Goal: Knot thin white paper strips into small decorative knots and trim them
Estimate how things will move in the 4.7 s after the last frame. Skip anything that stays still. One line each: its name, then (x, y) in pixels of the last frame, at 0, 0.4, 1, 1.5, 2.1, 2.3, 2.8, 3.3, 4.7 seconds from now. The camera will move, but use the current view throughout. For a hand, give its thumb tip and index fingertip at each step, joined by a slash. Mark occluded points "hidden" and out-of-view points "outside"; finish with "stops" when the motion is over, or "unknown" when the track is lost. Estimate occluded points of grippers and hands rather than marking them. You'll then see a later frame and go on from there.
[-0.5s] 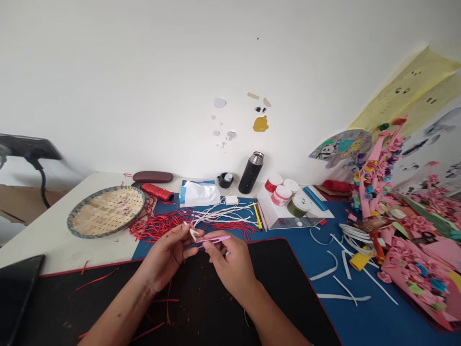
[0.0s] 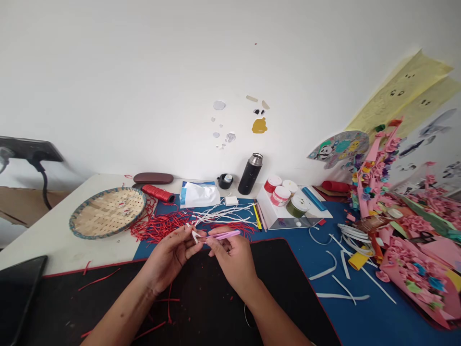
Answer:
pink tweezers: (223, 235) (222, 235) (223, 238) (223, 235) (226, 232) (223, 237) (220, 243) (219, 247) (218, 247)
left hand: (195, 229)/(195, 229) (195, 228)/(194, 229) (197, 232)/(197, 238) (194, 230)/(194, 235) (193, 227)/(196, 229) (196, 229)/(200, 228) (196, 231)/(200, 230) stops
right hand: (206, 238)/(206, 236) (203, 241)/(203, 239) (204, 243)/(201, 246) (205, 241)/(202, 246) (208, 236)/(207, 240) (207, 241)/(205, 243) (204, 245)/(199, 242) (203, 247)/(199, 246) (201, 248)/(195, 252)

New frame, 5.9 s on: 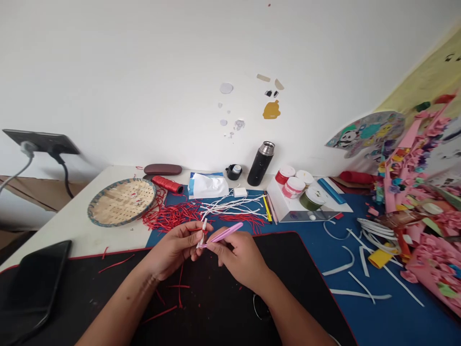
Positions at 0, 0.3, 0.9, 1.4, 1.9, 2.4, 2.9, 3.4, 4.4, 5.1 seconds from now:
pink tweezers: (223, 235) (223, 231) (219, 233) (219, 231) (212, 233) (206, 238) (216, 254) (217, 264) (221, 271) (223, 273)
small folded white paper strip: (202, 235) (204, 236) (205, 239) (206, 235) (201, 230) (199, 225) (199, 229) (198, 232) (200, 233) (200, 237)
left hand: (206, 234)/(212, 228) (210, 237)/(212, 233) (213, 242)/(208, 242) (212, 251)/(210, 238) (207, 243)/(205, 234) (205, 234)/(205, 226) (203, 230)/(204, 227) (201, 233)/(201, 231) (204, 234)/(203, 236) (205, 238)/(210, 235)
right hand: (205, 242)/(203, 250) (205, 241)/(210, 248) (206, 244)/(212, 252) (204, 242)/(214, 252) (210, 234)/(212, 241) (209, 239)/(203, 243) (205, 241)/(202, 251) (202, 247)/(204, 256) (205, 247)/(206, 261) (203, 247)/(208, 262)

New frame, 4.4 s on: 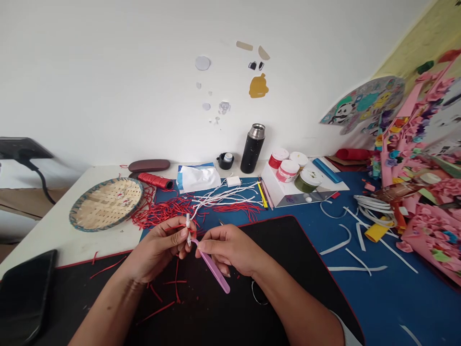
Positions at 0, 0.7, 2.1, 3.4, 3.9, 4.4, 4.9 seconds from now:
pink tweezers: (212, 266) (216, 268) (208, 244) (209, 236) (208, 228) (211, 222) (209, 224)
small folded white paper strip: (189, 230) (188, 234) (189, 224) (191, 230) (192, 234) (194, 238) (194, 240)
left hand: (191, 231)/(193, 231) (193, 234)/(200, 230) (198, 228)/(201, 221) (196, 229)/(199, 231) (197, 232)/(197, 234) (200, 240)/(196, 237) (198, 243)/(200, 240)
right hand: (193, 244)/(198, 257) (192, 244)/(199, 258) (201, 239)/(190, 232) (198, 239)/(190, 241) (197, 237)/(197, 242) (194, 236)/(202, 243) (193, 236)/(205, 247)

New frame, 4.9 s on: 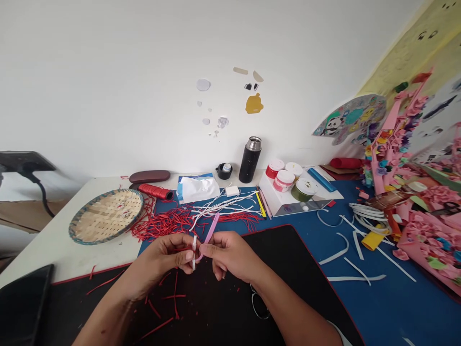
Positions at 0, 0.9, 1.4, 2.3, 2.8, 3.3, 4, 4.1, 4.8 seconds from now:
pink tweezers: (209, 235) (198, 242) (194, 245) (208, 273) (208, 273) (208, 234) (212, 241) stops
small folded white paper strip: (194, 251) (186, 245) (186, 241) (190, 245) (182, 232) (189, 237) (194, 237) (194, 237) (198, 244)
left hand: (198, 254)/(200, 251) (192, 247)/(192, 241) (189, 240)/(191, 234) (196, 244)/(196, 239) (187, 232)/(184, 230) (194, 235)/(188, 233) (202, 239)/(196, 238) (202, 239)/(198, 236) (203, 239)/(197, 241)
right hand: (194, 247)/(205, 258) (199, 246)/(196, 234) (196, 250)/(191, 254) (191, 257)/(197, 267) (193, 257)/(199, 264) (203, 235)/(209, 241) (199, 245)/(199, 248) (200, 245)/(201, 248) (200, 243)/(203, 245)

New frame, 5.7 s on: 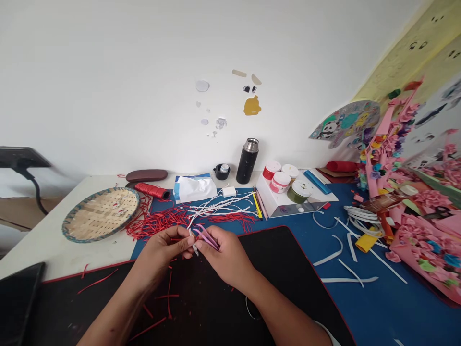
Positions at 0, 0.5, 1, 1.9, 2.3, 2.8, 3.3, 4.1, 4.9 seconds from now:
pink tweezers: (210, 239) (209, 237) (206, 240) (205, 243) (207, 242) (207, 242) (207, 242) (210, 241) (203, 249)
small folded white paper strip: (194, 244) (195, 244) (190, 240) (188, 237) (190, 239) (189, 237) (188, 238) (183, 234) (182, 239)
left hand: (201, 242)/(193, 241) (200, 239)/(194, 241) (195, 234)/(190, 237) (190, 234)/(186, 238) (192, 236)/(190, 239) (194, 237)/(190, 240) (192, 234)/(188, 235) (185, 229)/(184, 230) (184, 232)/(183, 234)
right hand: (197, 243)/(201, 249) (197, 241)/(202, 247) (192, 243)/(196, 250) (190, 246)/(203, 256) (192, 247)/(197, 256) (192, 245)/(196, 258) (192, 244)/(191, 256) (193, 243)/(193, 247) (190, 252)/(199, 264)

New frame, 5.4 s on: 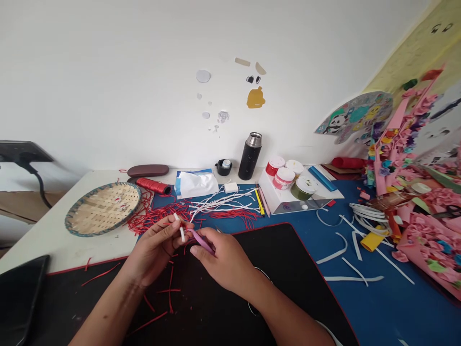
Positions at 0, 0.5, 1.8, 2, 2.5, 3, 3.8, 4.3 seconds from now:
pink tweezers: (202, 242) (197, 235) (205, 239) (201, 249) (204, 250) (211, 235) (210, 241) (208, 243)
left hand: (182, 223)/(181, 221) (181, 221)/(178, 222) (185, 219)/(188, 227) (184, 221)/(184, 228) (184, 224)/(184, 225) (186, 224)/(185, 229) stops
right hand: (190, 249)/(191, 243) (200, 240)/(195, 236) (198, 241)/(194, 241) (195, 255)/(194, 255) (198, 258)/(197, 256) (199, 237)/(195, 234) (197, 242)/(192, 237) (195, 245)/(189, 241)

